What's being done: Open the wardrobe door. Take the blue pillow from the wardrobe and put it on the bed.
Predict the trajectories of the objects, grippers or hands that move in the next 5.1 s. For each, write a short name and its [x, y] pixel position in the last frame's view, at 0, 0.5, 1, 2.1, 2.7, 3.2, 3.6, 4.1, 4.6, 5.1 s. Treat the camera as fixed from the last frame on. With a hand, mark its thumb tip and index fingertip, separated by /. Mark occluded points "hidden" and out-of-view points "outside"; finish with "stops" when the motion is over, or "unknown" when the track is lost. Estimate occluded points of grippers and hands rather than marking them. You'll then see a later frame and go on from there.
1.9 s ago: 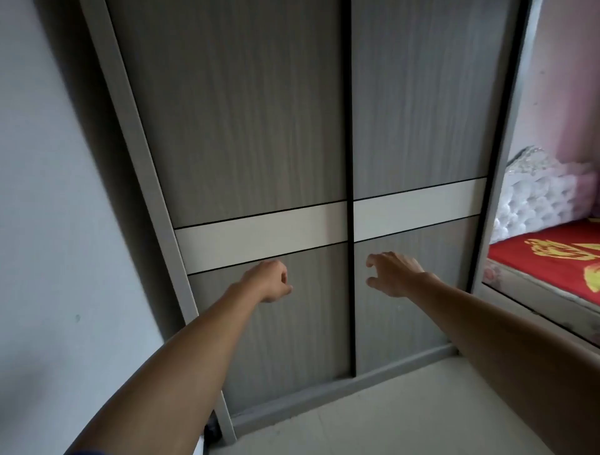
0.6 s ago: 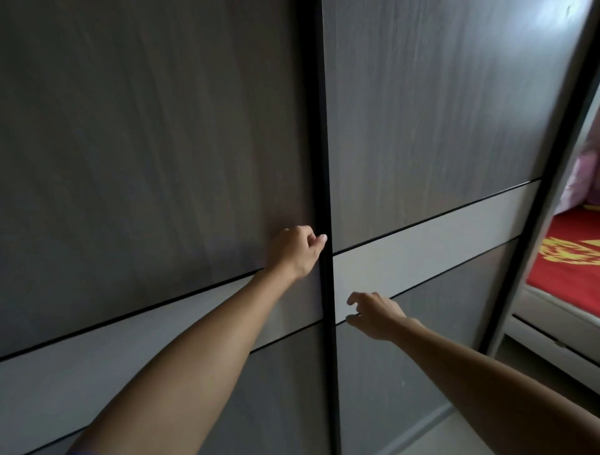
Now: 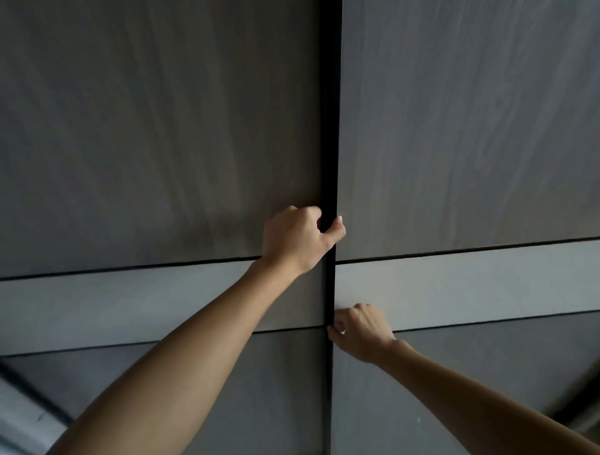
grey sliding wardrobe door: [469, 225] [395, 215] [320, 222] [238, 222] [247, 240] stops
blue pillow: hidden hidden hidden hidden [440, 349] [440, 349] [440, 349] [440, 349] [434, 327] [445, 300]
left hand: [340, 216]/[309, 236] [234, 225]/[205, 247] [84, 237]/[52, 264] outside [210, 338]/[205, 339] [439, 407]/[427, 407] [446, 380]/[438, 381] [422, 380]/[418, 382] [422, 400]/[411, 366] [413, 351]/[403, 322]
right hand: [333, 324]/[346, 332] [255, 337]/[266, 337] [159, 348]/[164, 338] [110, 347]/[116, 341] [306, 396]/[309, 379] outside/[561, 454] [550, 420]/[547, 408] [489, 383]/[488, 375] [465, 380]/[450, 364] [460, 324]/[453, 311]

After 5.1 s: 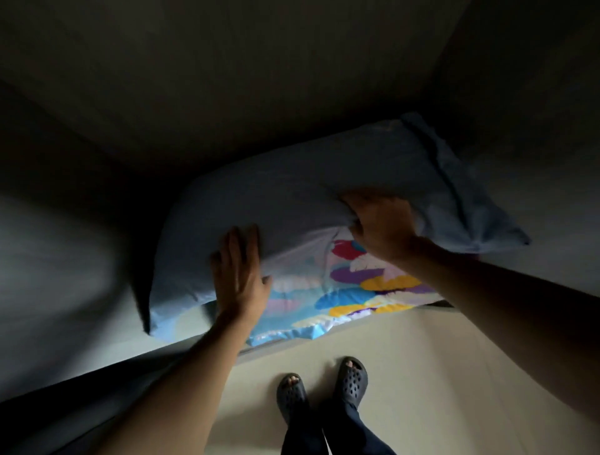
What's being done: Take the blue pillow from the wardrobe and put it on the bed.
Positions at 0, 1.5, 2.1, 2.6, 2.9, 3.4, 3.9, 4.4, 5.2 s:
blue pillow: [314, 197] hidden hidden hidden outside outside outside outside outside

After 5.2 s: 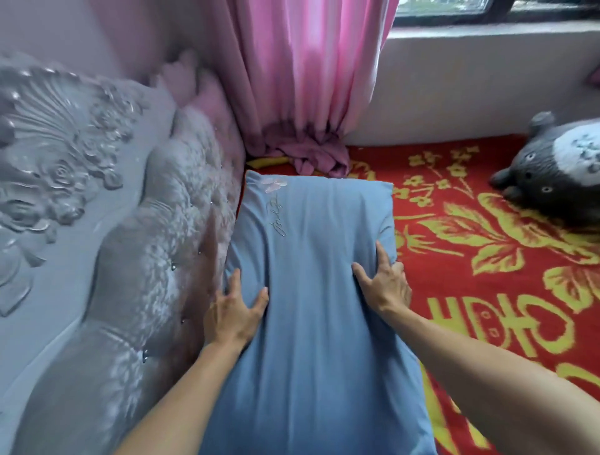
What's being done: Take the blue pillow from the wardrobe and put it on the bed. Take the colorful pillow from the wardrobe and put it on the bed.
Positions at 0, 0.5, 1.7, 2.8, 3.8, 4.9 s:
blue pillow: [314, 314] [290, 236] [287, 220] [293, 228] stops
left hand: [264, 288]/[235, 269] [255, 222]/[230, 211] [267, 268]/[263, 254] [322, 450]/[314, 431] outside unknown
right hand: [355, 263]/[380, 243] [321, 205]/[336, 193] [306, 251]/[311, 238] [408, 414]/[409, 408] outside unknown

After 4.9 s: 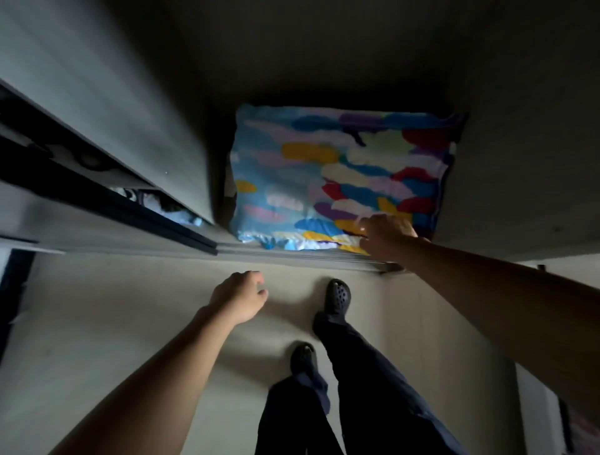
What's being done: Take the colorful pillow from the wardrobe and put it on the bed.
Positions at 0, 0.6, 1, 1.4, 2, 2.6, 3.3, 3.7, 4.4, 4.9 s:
colorful patterned pillow: [337, 178] [341, 169] [333, 174] [336, 196] [319, 286] outside outside outside outside outside
left hand: [266, 289]/[262, 281] [298, 186]/[296, 182] [297, 166]/[295, 133] [297, 187]/[304, 155] [257, 296]/[261, 271] [373, 447]/[390, 429] outside outside outside outside
right hand: [361, 241]/[361, 228] [361, 156]/[371, 125] unknown

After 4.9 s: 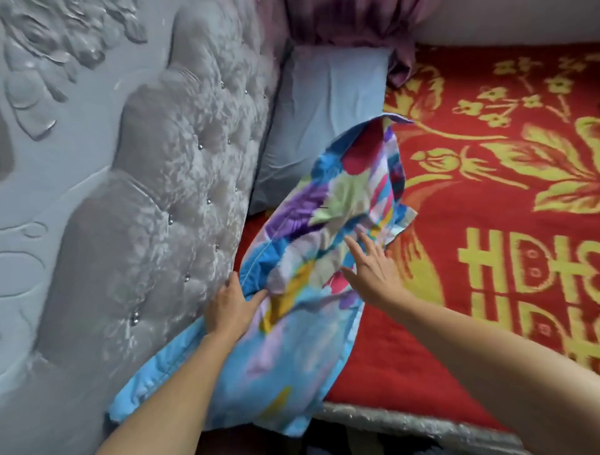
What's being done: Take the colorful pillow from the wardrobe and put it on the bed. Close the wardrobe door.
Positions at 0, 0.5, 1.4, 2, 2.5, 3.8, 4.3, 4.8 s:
colorful patterned pillow: [300, 286] [276, 272] [290, 290] [289, 283] [292, 305] outside stops
left hand: [265, 289]/[238, 282] [234, 285]/[210, 264] [248, 298]/[233, 283] [271, 282]/[258, 261] [265, 396]/[251, 370] unknown
right hand: [342, 268]/[347, 235] [328, 289]/[343, 292] [336, 283]/[351, 268] [306, 285]/[314, 262] [318, 400]/[309, 369] unknown

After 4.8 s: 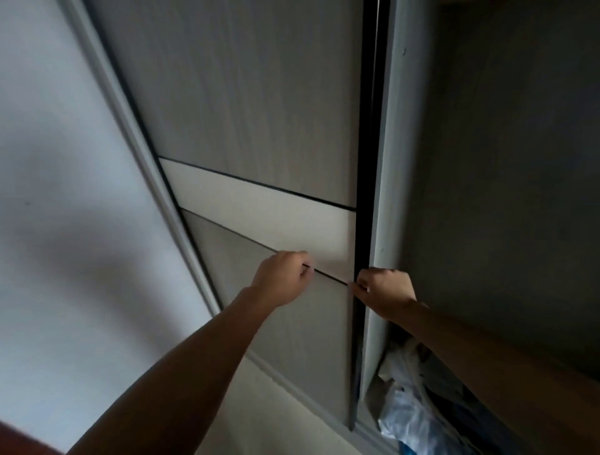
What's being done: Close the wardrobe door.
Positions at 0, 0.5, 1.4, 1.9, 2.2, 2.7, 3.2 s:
grey sliding wardrobe door: [262, 178] [247, 144] [383, 153] [596, 144] outside outside hidden
left hand: [310, 266]/[309, 265] [356, 162]/[346, 176] [591, 214]/[580, 203] outside outside outside unknown
right hand: [352, 281]/[368, 287] [355, 271]/[381, 285] [509, 331]/[550, 363] outside outside unknown

